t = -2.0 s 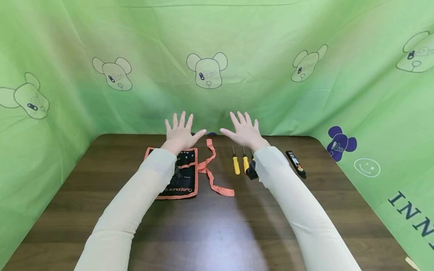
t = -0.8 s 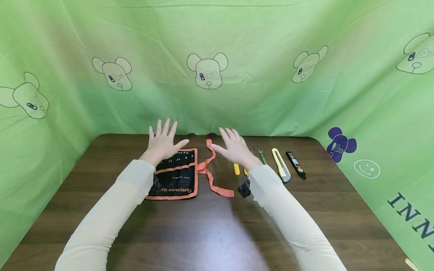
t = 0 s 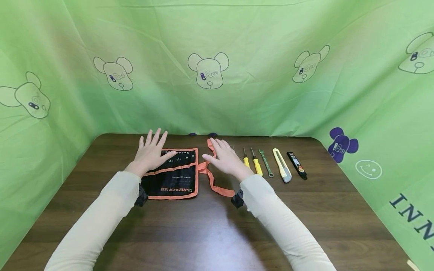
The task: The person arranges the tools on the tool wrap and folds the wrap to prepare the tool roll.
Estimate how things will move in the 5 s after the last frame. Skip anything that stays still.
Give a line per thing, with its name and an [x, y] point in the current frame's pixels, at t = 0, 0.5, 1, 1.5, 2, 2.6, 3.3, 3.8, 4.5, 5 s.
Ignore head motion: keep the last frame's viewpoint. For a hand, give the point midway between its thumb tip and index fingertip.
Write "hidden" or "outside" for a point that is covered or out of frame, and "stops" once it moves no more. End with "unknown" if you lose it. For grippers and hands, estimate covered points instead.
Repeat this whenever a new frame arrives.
left hand: [182, 142] [174, 149] [167, 156] [166, 159] [167, 163] [167, 165] [163, 169] [163, 172] [168, 175] [169, 179]
right hand: [219, 146] [213, 153] [205, 164] [200, 176] [201, 185] [201, 186] [201, 183] [201, 181] stops

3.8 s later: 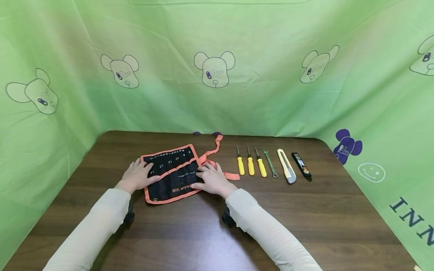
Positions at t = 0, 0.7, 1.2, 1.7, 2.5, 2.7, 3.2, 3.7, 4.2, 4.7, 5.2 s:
black tool wrap with orange trim: [172, 173] [175, 177] [177, 180] [181, 179] [188, 177] [191, 175] stops
left hand: [167, 170] [172, 173] [173, 177] [174, 180] [181, 183] stops
right hand: [205, 180] [206, 177] [208, 179] [214, 176] [220, 174] [221, 176] [222, 176] [223, 172] [232, 157] [254, 144] [280, 135]

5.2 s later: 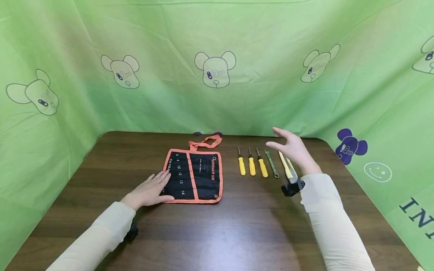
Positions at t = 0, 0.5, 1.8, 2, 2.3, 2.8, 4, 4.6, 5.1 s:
black spare blade case: [303, 166] [303, 166] [303, 166] [303, 166] [303, 166] [307, 168] [278, 137] [251, 146] [233, 166]
right hand: [282, 135] [308, 139] [317, 169] [315, 171] [317, 172] [322, 173] [296, 144] [270, 152] [250, 169]

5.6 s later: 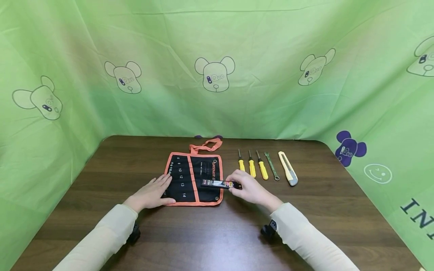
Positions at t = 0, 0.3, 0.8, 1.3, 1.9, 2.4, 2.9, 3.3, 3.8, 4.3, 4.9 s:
black spare blade case: [221, 184] [219, 191] [218, 193] stops
right hand: [240, 186] [237, 190] [237, 193] [237, 193] [237, 193] [237, 195] [238, 196] stops

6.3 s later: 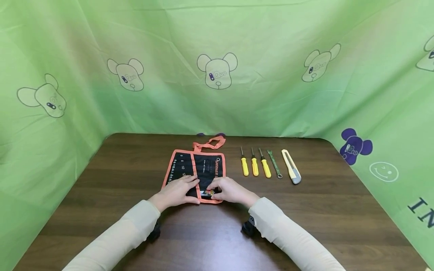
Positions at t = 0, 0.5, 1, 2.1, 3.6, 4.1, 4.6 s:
left hand: [211, 190] [185, 185] [187, 186] unknown
right hand: [220, 194] [224, 193] [226, 191] [215, 192] [275, 137] [294, 142] [303, 154]

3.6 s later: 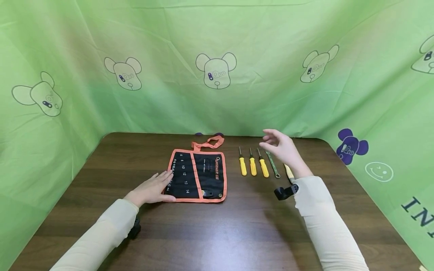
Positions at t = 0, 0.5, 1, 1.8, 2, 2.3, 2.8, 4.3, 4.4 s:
pale yellow utility knife: [290, 171] [290, 171] [290, 171] [289, 166] [289, 166] [288, 166] [288, 166] [256, 147] [251, 148]
right hand: [273, 137] [292, 142] [301, 154] [301, 167] [301, 169] [301, 171] [302, 171] [275, 153] [271, 154]

